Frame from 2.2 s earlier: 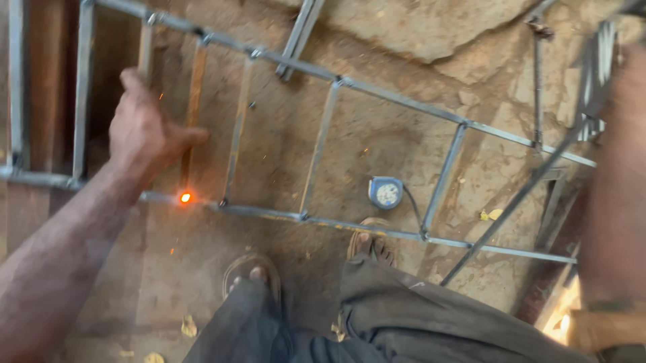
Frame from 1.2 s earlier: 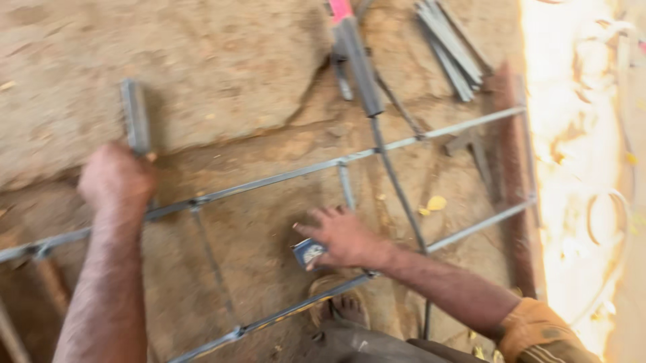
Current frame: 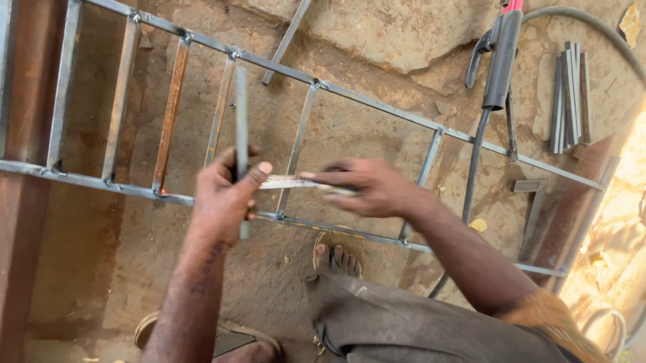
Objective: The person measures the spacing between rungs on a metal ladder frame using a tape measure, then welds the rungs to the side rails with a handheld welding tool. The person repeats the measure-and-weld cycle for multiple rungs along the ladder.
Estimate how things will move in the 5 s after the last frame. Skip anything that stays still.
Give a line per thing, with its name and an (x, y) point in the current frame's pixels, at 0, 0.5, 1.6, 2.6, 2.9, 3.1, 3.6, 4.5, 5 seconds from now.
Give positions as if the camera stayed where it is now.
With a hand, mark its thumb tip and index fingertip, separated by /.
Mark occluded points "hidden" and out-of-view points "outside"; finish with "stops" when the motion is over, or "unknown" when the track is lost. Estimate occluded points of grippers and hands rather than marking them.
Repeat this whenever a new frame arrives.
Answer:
blue tape measure: (341, 184) (418, 179) (399, 163) (390, 166) (387, 165) (390, 164) (390, 163) (383, 163) (383, 164)
short grey metal bar: (242, 151) (254, 108) (250, 146) (247, 144) (240, 141) (246, 137) (242, 133) (236, 141) (244, 138)
left hand: (265, 167)/(259, 158) (257, 135)/(251, 135) (254, 174)/(239, 164) (255, 155)/(243, 148) (252, 149)/(241, 150) (254, 151)/(240, 146) (251, 153)/(235, 144) (248, 149)/(238, 150) (254, 153)/(242, 145)
right hand: (325, 201)/(310, 184) (411, 185)/(399, 159) (399, 169)/(385, 143) (389, 170)/(376, 145) (386, 172)/(374, 147) (389, 171)/(375, 145) (390, 171)/(375, 146) (382, 169)/(367, 144) (383, 170)/(367, 147)

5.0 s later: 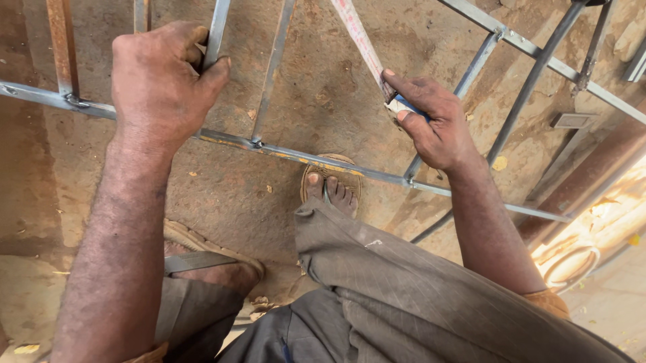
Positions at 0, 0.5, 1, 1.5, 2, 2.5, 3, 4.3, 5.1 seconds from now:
blue tape measure: (406, 107) (407, 107) (410, 115) (460, 156) (471, 117) (471, 86) (476, 60) (484, 56) (481, 56)
short grey metal bar: (217, 32) (219, 33) (219, 22) (202, 24) (208, 21) (215, 26) (222, 29) stops
left hand: (229, 60)/(211, 45) (224, 50)/(210, 49) (227, 61)/(206, 42) (210, 59)/(186, 34) (215, 65)/(191, 38) (221, 63)/(196, 39) (227, 68)/(205, 39) stops
right hand: (403, 113)/(390, 76) (404, 115)/(391, 76) (405, 122)/(386, 80) (454, 157)/(434, 129) (468, 119)/(455, 85) (467, 94)/(439, 71) (472, 66)/(441, 46) (483, 65)/(444, 46) (480, 64)/(443, 46)

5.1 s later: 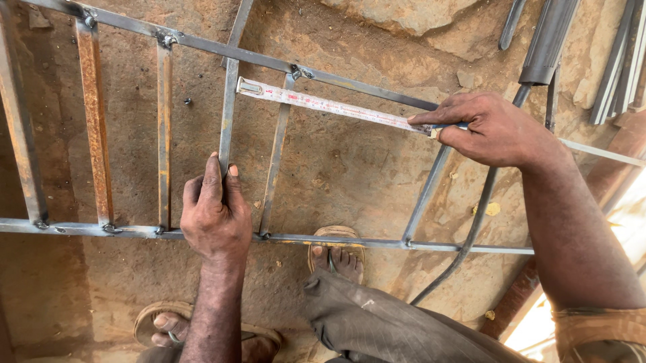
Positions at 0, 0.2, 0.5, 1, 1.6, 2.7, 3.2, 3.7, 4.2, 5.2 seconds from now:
blue tape measure: (446, 128) (447, 130) (442, 135) (396, 160) (373, 148) (445, 125) (445, 125) (443, 126) (436, 148) (366, 192)
left hand: (233, 171)/(213, 154) (233, 171)/(213, 156) (232, 173)/(210, 157) (231, 173)/(211, 157) (233, 176)/(211, 160) (229, 173)/(208, 159) (231, 172)/(211, 158) (231, 173)/(211, 159) (233, 174)/(214, 159) (234, 176)/(221, 167)
right hand: (446, 134)/(412, 123) (446, 136)/(412, 124) (446, 138)/(415, 130) (409, 159)/(379, 142) (390, 145)/(361, 129) (446, 132)/(413, 121) (449, 133)/(415, 122) (444, 134)/(412, 120) (438, 151)/(410, 140) (376, 189)/(353, 177)

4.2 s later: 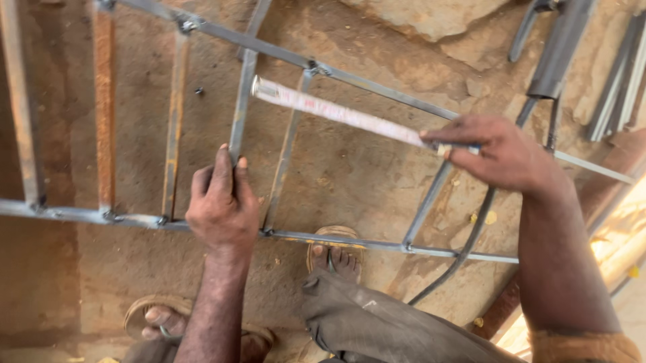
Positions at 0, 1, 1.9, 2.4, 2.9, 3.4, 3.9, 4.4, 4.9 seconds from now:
blue tape measure: (458, 149) (383, 189) (400, 189) (377, 205) stops
welding electrode holder: (560, 45) (560, 45) (560, 45) (585, 8) outside (529, 232) (446, 270) (435, 259) (421, 234)
short grey metal bar: (237, 135) (238, 131) (230, 127) (227, 129) (230, 127) (229, 125) stops
left hand: (242, 161)/(223, 144) (242, 163)/(230, 153) (236, 158)/(218, 142) (235, 153)/(216, 138) (236, 153)/(217, 138) (233, 150)/(215, 135) (234, 149)/(215, 134) (233, 148)/(213, 130) (230, 147)/(212, 127)
right hand: (449, 154)/(421, 140) (384, 187)/(361, 173) (382, 189)/(377, 147) (542, 51)/(593, 28) (576, 24)/(605, 15) (483, 288)/(555, 204) (421, 313)/(472, 265) (421, 303)/(459, 256) (440, 263)/(442, 240)

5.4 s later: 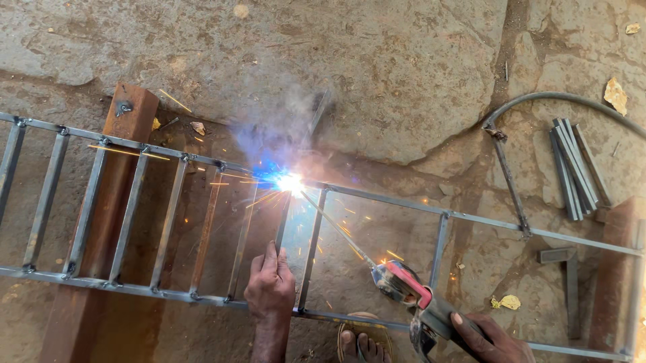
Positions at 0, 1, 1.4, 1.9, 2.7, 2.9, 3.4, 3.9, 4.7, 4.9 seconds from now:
blue tape measure: (384, 272) (384, 272) (384, 272) (386, 264) (399, 295) (384, 298) (378, 297) (380, 297) (415, 295) (414, 295)
welding electrode holder: (429, 306) (466, 169) (446, 221) (446, 221) hidden hidden hidden hidden hidden hidden
short grey metal bar: (280, 240) (280, 243) (273, 253) (286, 245) stops
left hand: (282, 253)/(272, 243) (285, 258)/(273, 248) (279, 270)/(263, 263) (308, 266)/(294, 268) (286, 242)/(267, 241) (297, 242)/(271, 238) (294, 254)/(268, 247) (293, 253)/(267, 249) (291, 253)/(263, 239) (292, 252)/(259, 225)
right hand: (462, 351)/(453, 316) (462, 190)/(483, 168) (420, 232)/(426, 215) (385, 279)/(382, 249) (404, 301)/(386, 292) (388, 302)/(372, 293) (385, 303)/(367, 296) (386, 303)/(369, 296) (418, 302)/(401, 296) (418, 303)/(401, 296)

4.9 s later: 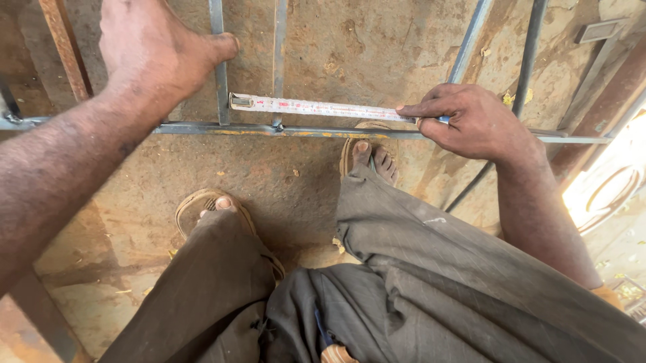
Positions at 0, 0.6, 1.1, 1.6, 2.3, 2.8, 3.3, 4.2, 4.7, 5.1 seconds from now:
blue tape measure: (434, 120) (435, 120) (432, 122) (427, 120) (393, 120) (385, 121) (385, 121) (431, 116) (431, 120) (399, 83)
short grey metal bar: (218, 42) (214, 26) (215, 35) (210, 41) (213, 41) (214, 44) (214, 47) (212, 42) (211, 40) (197, 36)
left hand: (230, 46)/outside (226, 41)/outside (225, 44)/outside (222, 45)/(157, 19) (223, 52)/(166, 23) (226, 51)/(171, 22) (227, 53)/(169, 24) (223, 49)/(152, 21) (223, 52)/(154, 4) (210, 46)/(138, 6)
right hand: (426, 123)/(403, 113) (425, 122)/(403, 113) (422, 123)/(398, 112) (416, 124)/(393, 113) (383, 123)/(363, 112) (376, 124)/(354, 114) (374, 125)/(353, 113) (424, 122)/(403, 111) (420, 125)/(400, 113) (388, 95)/(381, 36)

